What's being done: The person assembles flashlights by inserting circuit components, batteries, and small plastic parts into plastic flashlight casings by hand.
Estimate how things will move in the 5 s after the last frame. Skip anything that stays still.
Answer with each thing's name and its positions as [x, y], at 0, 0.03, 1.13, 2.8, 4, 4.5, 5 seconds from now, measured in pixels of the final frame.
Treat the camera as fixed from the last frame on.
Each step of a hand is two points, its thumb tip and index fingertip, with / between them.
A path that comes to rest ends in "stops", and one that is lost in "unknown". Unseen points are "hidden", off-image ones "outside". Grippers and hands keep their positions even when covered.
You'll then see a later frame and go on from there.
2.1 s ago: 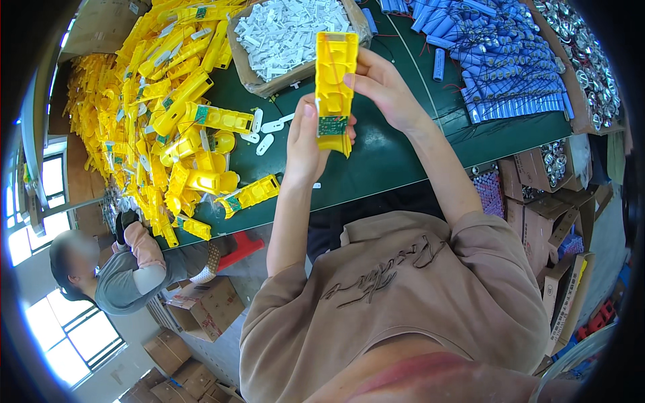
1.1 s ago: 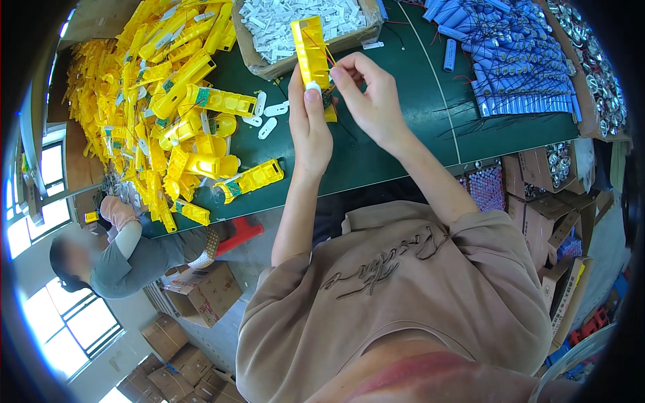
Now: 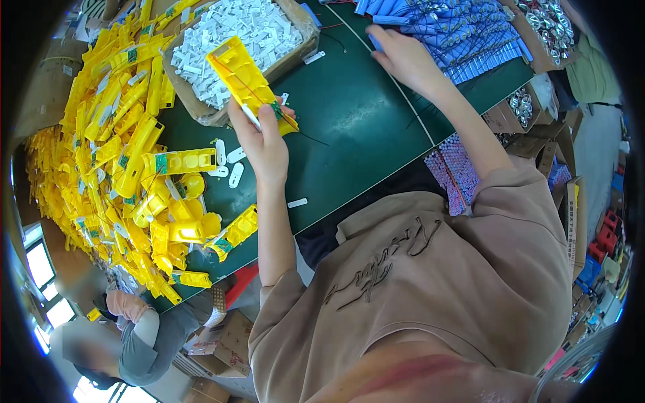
yellow flashlight casing with circuit board: [251, 85] [252, 84] [255, 82] [252, 78] [266, 65] [273, 67] [270, 74]
blue battery with wires: [376, 42] [375, 46] [356, 68] hidden [282, 10] [263, 58] [257, 65]
left hand: [262, 103]/[249, 84] [263, 104]/[249, 84] [267, 100]/[252, 80] [273, 104]/[250, 82] [277, 84]/[259, 62] [290, 88]/[263, 68] [281, 86]/[263, 65]
right hand: [381, 47]/[379, 32] [378, 50]/[374, 34] [357, 51]/[335, 49] unknown

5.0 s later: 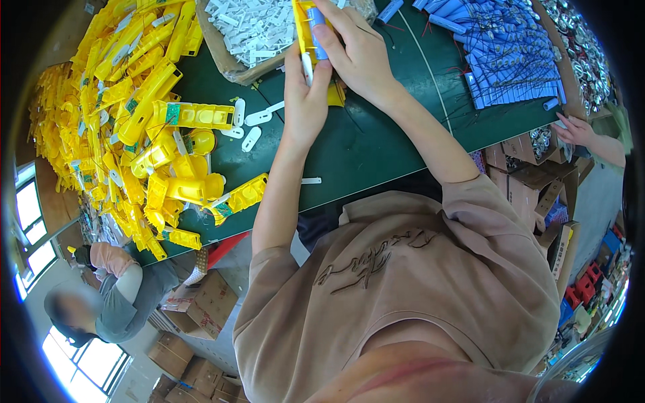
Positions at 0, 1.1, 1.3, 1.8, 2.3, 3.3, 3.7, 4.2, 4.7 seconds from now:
yellow flashlight casing with circuit board: [315, 45] [327, 53] [335, 54] [266, 61] [280, 60] [286, 60] [285, 60] [289, 60] [295, 59]
blue battery with wires: [319, 33] [326, 37] [335, 37] [254, 49] [272, 48] [281, 47] [279, 49] [284, 47] [290, 48]
small white plastic clip: hidden hidden hidden hidden hidden [324, 13] [377, 29] [375, 77] [387, 75]
left hand: [322, 60]/[307, 34] [329, 60]/[327, 42] [331, 61]/[329, 43] [261, 67]/[263, 54] [275, 70]/[274, 55] [283, 70]/[281, 54] [284, 72]/[284, 55] [287, 71]/[284, 55] [294, 74]/[288, 56]
right hand: [323, 28]/outside [327, 35]/[333, 1] [360, 14]/outside outside outside [333, 12]/[315, 16] [383, 9]/[369, 33] [363, 70]/[366, 64] [394, 81]/[391, 68]

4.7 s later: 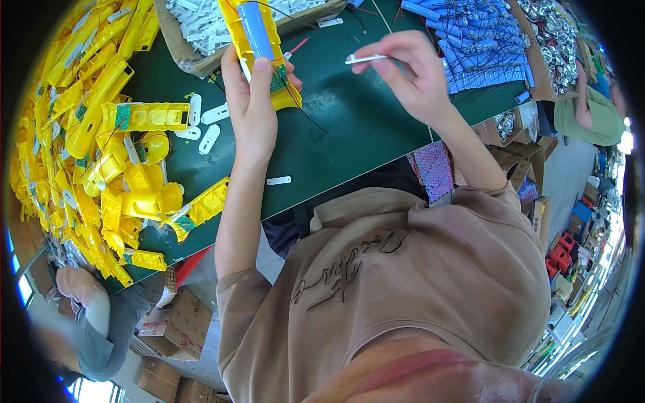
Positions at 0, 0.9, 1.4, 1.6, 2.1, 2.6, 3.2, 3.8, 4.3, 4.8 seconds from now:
yellow flashlight casing with circuit board: [260, 45] [317, 58] [304, 65] [304, 64] [300, 65] [299, 63] hidden outside stops
blue battery with wires: [256, 31] [329, 55] [304, 56] [305, 54] [299, 48] [296, 43] hidden outside hidden hidden
small white plastic clip: [365, 58] [329, 8] [307, 12] [305, 6] [297, 7] [291, 3] hidden hidden hidden hidden
left hand: [260, 58]/[252, 41] [319, 84]/[306, 52] [298, 77]/[301, 62] [300, 73]/[299, 56] [287, 68]/[299, 56] [265, 64]/[300, 52] [279, 69]/[333, 62] [279, 73]/[335, 69] [286, 105]/[331, 89] [270, 117]/[316, 93]
right hand: [372, 64]/[369, 50] [342, 10]/outside [317, 22]/[296, 10] [312, 39]/[290, 4] [297, 36]/[287, 6] [300, 18]/[288, 4] unknown

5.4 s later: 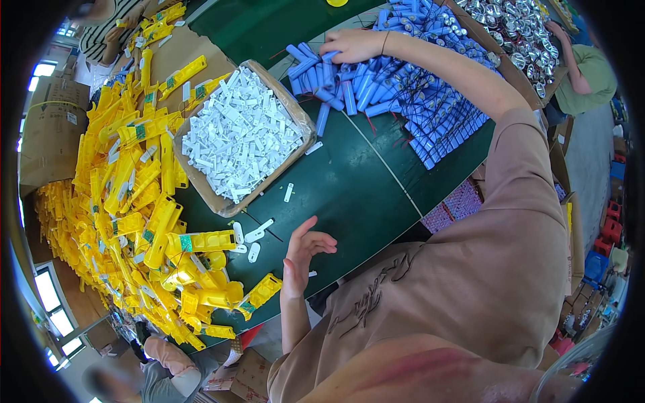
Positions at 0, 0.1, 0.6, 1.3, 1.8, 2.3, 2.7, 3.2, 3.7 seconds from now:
yellow flashlight casing with circuit board: [203, 242] [203, 242] [203, 242] [199, 232] [274, 246] [264, 218] [197, 200] [267, 197] [296, 173]
white oval component with wires: hidden hidden hidden hidden hidden [314, 238] [319, 183] [326, 128] [313, 132]
bunch of blue batteries: [343, 73] [341, 82] [343, 95] [343, 95] hidden hidden hidden hidden hidden
right hand: [335, 60]/[323, 53] [338, 68]/[324, 60] [324, 79]/[315, 69] [344, 226]/[335, 224] [295, 230]/[272, 222] [310, 175]/[288, 170] [307, 199]/[296, 191] [322, 111]/[291, 111] [312, 128]/[307, 130]

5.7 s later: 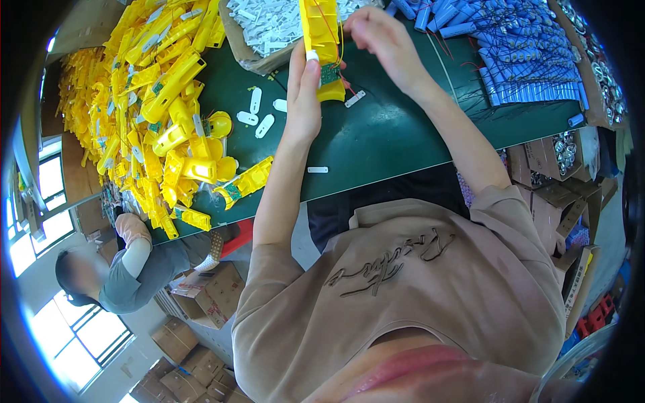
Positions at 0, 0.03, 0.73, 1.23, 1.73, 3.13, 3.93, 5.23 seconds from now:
yellow flashlight casing with circuit board: [322, 42] [322, 41] [310, 41] [288, 50] [298, 47] [332, 55] [297, 50] [354, 60]
blue battery with wires: hidden hidden hidden hidden outside [329, 45] [280, 40] [350, 51]
left hand: [313, 61]/[319, 38] [315, 61]/[316, 37] [301, 63]/[291, 39] [301, 60]/[292, 44] [312, 61]/[296, 43] [342, 68]/[331, 42] [300, 58]/[293, 46] [357, 82]/[346, 51]
right hand: [347, 32]/[341, 27] [340, 40]/[337, 33] [322, 65]/[325, 61] [315, 75]/[321, 69] [396, 1]/outside [326, 33]/[328, 15] outside outside

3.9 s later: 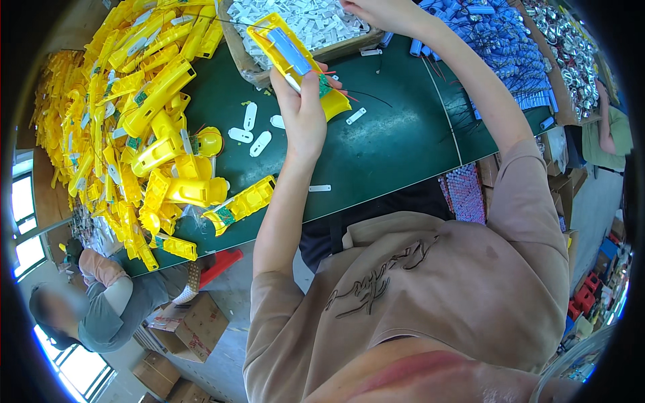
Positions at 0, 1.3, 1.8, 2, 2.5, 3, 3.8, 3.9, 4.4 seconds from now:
yellow flashlight casing with circuit board: [296, 65] [355, 78] [357, 84] [356, 87] [362, 91] [334, 81] outside outside outside
blue battery with wires: [289, 52] [360, 69] [361, 70] [360, 72] [366, 74] [330, 61] outside hidden hidden
small white plastic clip: hidden [357, 27] [358, 29] [352, 31] [362, 33] [318, 27] hidden hidden hidden
left hand: [309, 73]/[301, 60] [366, 99]/[354, 69] [365, 99]/[360, 76] [366, 101]/[360, 77] [370, 106]/[369, 82] [341, 87]/[335, 63] [317, 90]/[337, 71] [322, 85]/[337, 69] [170, 105]/[159, 81]
right hand: [347, 10]/[343, 0] [375, 19]/[370, 16] [372, 24]/[367, 19] [369, 23]/[368, 17] [361, 34]/[350, 29] [335, 68]/[325, 21] outside outside outside

